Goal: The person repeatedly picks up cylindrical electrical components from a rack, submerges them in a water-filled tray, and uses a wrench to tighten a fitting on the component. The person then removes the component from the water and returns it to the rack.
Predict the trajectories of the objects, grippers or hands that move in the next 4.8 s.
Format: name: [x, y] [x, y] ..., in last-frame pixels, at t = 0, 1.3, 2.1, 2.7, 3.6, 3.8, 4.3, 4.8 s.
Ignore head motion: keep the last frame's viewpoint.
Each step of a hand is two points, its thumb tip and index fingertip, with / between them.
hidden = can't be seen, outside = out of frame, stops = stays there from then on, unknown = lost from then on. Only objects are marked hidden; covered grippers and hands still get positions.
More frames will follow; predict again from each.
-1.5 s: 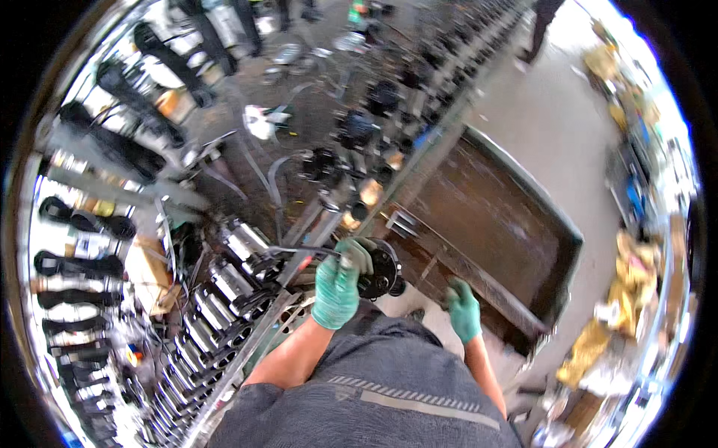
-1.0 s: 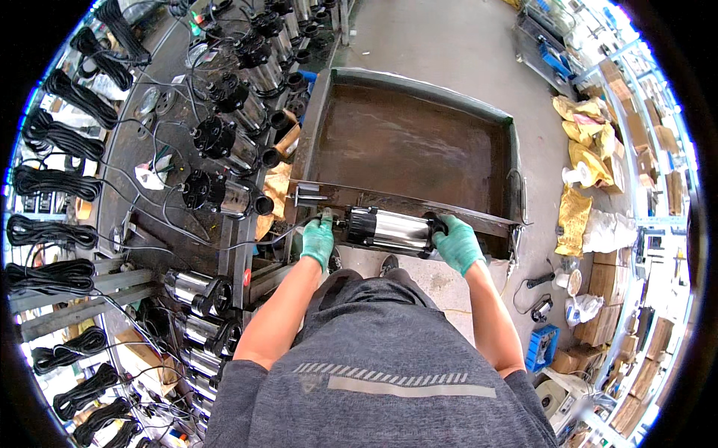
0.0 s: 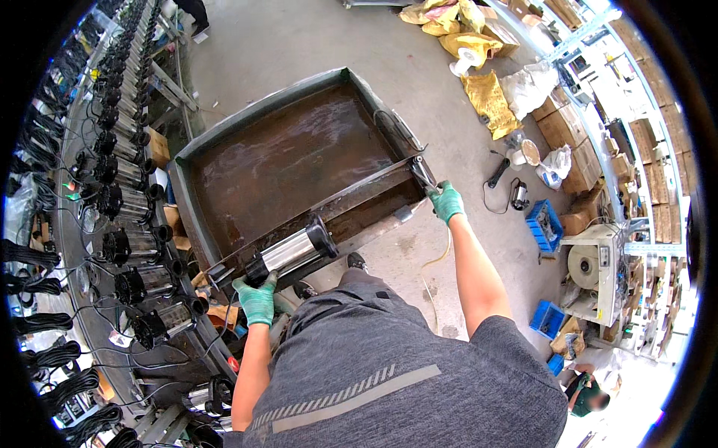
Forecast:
right hand: [428, 192]/[440, 187] [349, 226]/[349, 230] [346, 222]/[349, 233] [340, 219]/[349, 233] [357, 226]/[350, 218] [348, 213]/[347, 222] [340, 221]/[341, 228] [343, 227]/[342, 220]

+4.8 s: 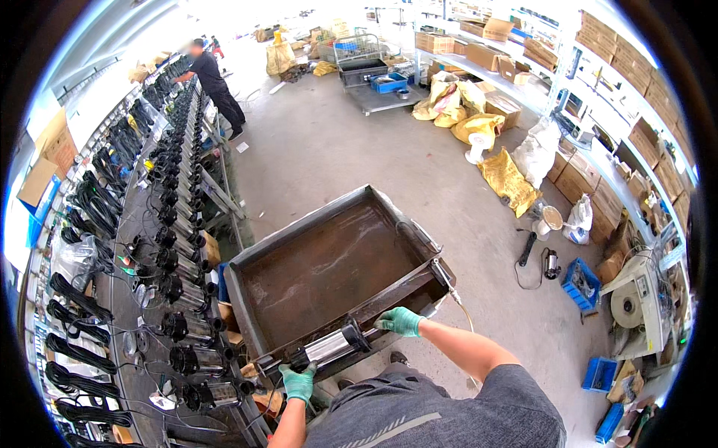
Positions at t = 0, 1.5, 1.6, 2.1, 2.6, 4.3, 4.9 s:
metal air gun with hose: [444, 277] [432, 317] [419, 327] [407, 329] [406, 331] [444, 275] [444, 275]
left hand: [314, 364]/[294, 362] [313, 366]/[292, 368] [312, 365]/[291, 366] [314, 365]/[293, 367] [313, 364]/[294, 365] [275, 376]/[272, 367] [271, 374]/[275, 373]
right hand: [376, 327]/[376, 321] [406, 301]/[405, 303] [400, 309]/[397, 316] [392, 312]/[388, 318] [391, 313]/[387, 318] [340, 322]/[341, 316] [341, 319]/[344, 315]

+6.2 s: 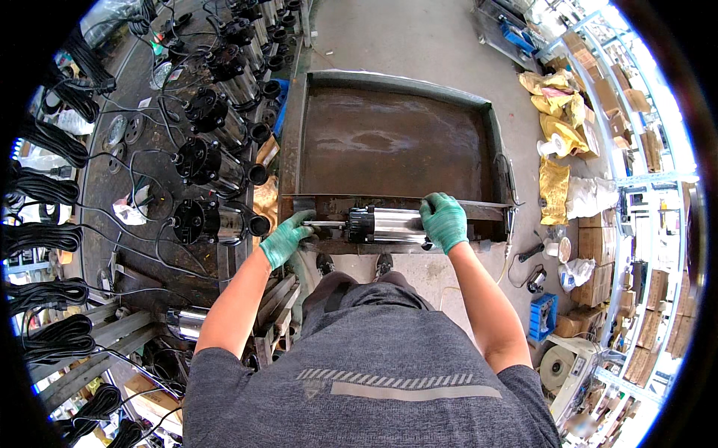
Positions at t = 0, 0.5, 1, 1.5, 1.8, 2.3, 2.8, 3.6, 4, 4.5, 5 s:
steel cylindrical pump motor with black ends and cable: [395, 225] [403, 225] [406, 227] [409, 228] [409, 230] [406, 227] [399, 225] [396, 225] stops
left hand: [313, 227]/[317, 214] [314, 220]/[305, 223] [308, 233]/[309, 222] [309, 229]/[300, 234] [305, 231]/[302, 223] [307, 232]/[296, 234] [311, 224]/[314, 231] [316, 237]/[327, 221] [317, 224]/[312, 240] [318, 231]/[316, 235] [317, 235]/[321, 226]

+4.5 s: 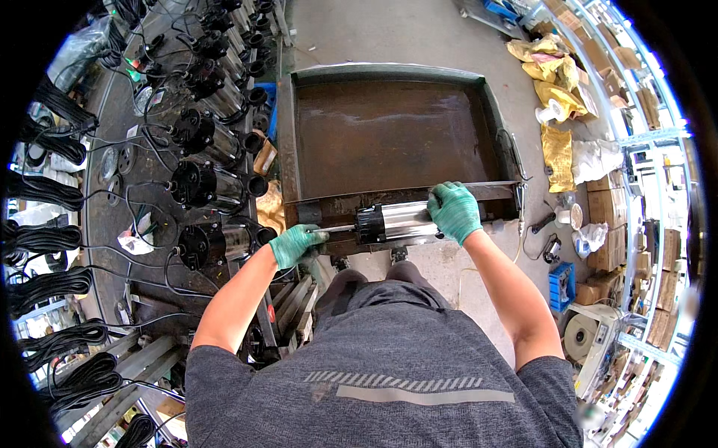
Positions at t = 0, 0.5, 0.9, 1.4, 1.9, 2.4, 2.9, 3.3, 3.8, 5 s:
steel cylindrical pump motor with black ends and cable: [403, 221] [402, 219] [413, 220] [443, 221] [443, 221] [404, 222] [404, 222] [405, 222] [404, 224] [379, 219]
metal air gun with hose: [521, 202] [521, 202] [521, 202] [515, 202] [421, 231] [300, 267] [299, 259] [301, 258] [303, 259] [511, 201]
left hand: [326, 234]/[325, 238] [326, 237]/[329, 228] [309, 233]/[314, 215] [310, 245]/[290, 223] [422, 231]/[407, 205] [272, 226]/[285, 235] [295, 221]/[303, 232] [299, 222]/[307, 233] [296, 224]/[306, 233] [308, 261]/[300, 253]
right hand: [433, 196]/[437, 197] [433, 196]/[438, 197] [426, 197]/[431, 197] [512, 215]/[514, 220] [420, 256]/[416, 240] [426, 207]/[426, 195] [432, 200]/[430, 196] [433, 202]/[431, 196] [431, 205]/[428, 196] [508, 223]/[510, 224]

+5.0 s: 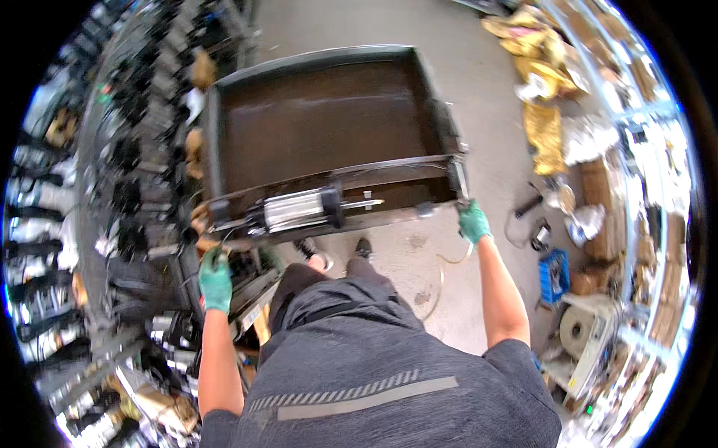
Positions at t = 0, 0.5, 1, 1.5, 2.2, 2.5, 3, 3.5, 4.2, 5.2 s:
steel cylindrical pump motor with black ends and cable: [295, 211] [310, 209] [346, 170] [339, 145] [317, 148] stops
metal valve tube with brass tip: [229, 225] [229, 225] [240, 180] [277, 153] [267, 158] stops
left hand: [223, 254]/[220, 248] [228, 260]/[219, 252] [195, 275]/[193, 273] [238, 181]/[239, 178] [229, 182]/[230, 180] [229, 181]/[229, 182] [225, 181]/[225, 183] stops
right hand: [458, 206]/[463, 208] [338, 203]/[337, 182] [386, 141]/[381, 139] [359, 130]/[364, 125] [341, 136]/[342, 125] [355, 139]/[355, 133] [413, 133]/[422, 140] [410, 135]/[419, 143] stops

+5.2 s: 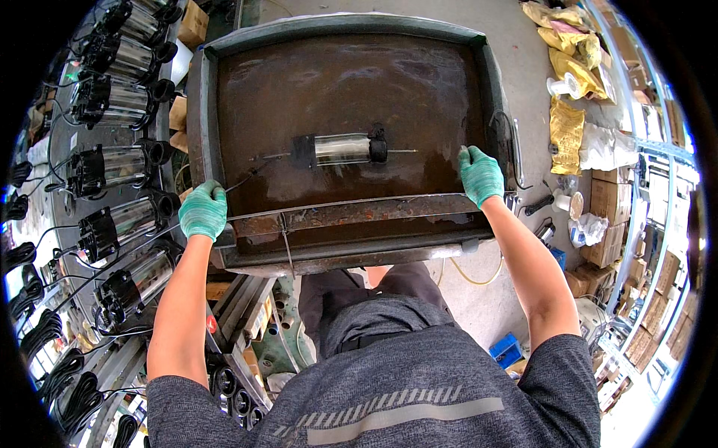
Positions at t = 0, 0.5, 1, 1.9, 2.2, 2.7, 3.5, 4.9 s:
right hand: [463, 149]/[467, 157] [463, 149]/[467, 157] [463, 149]/[466, 157] [462, 149]/[466, 157] [463, 149]/[466, 158] [462, 149]/[466, 157] [462, 149]/[466, 157] [377, 146]/[387, 135]

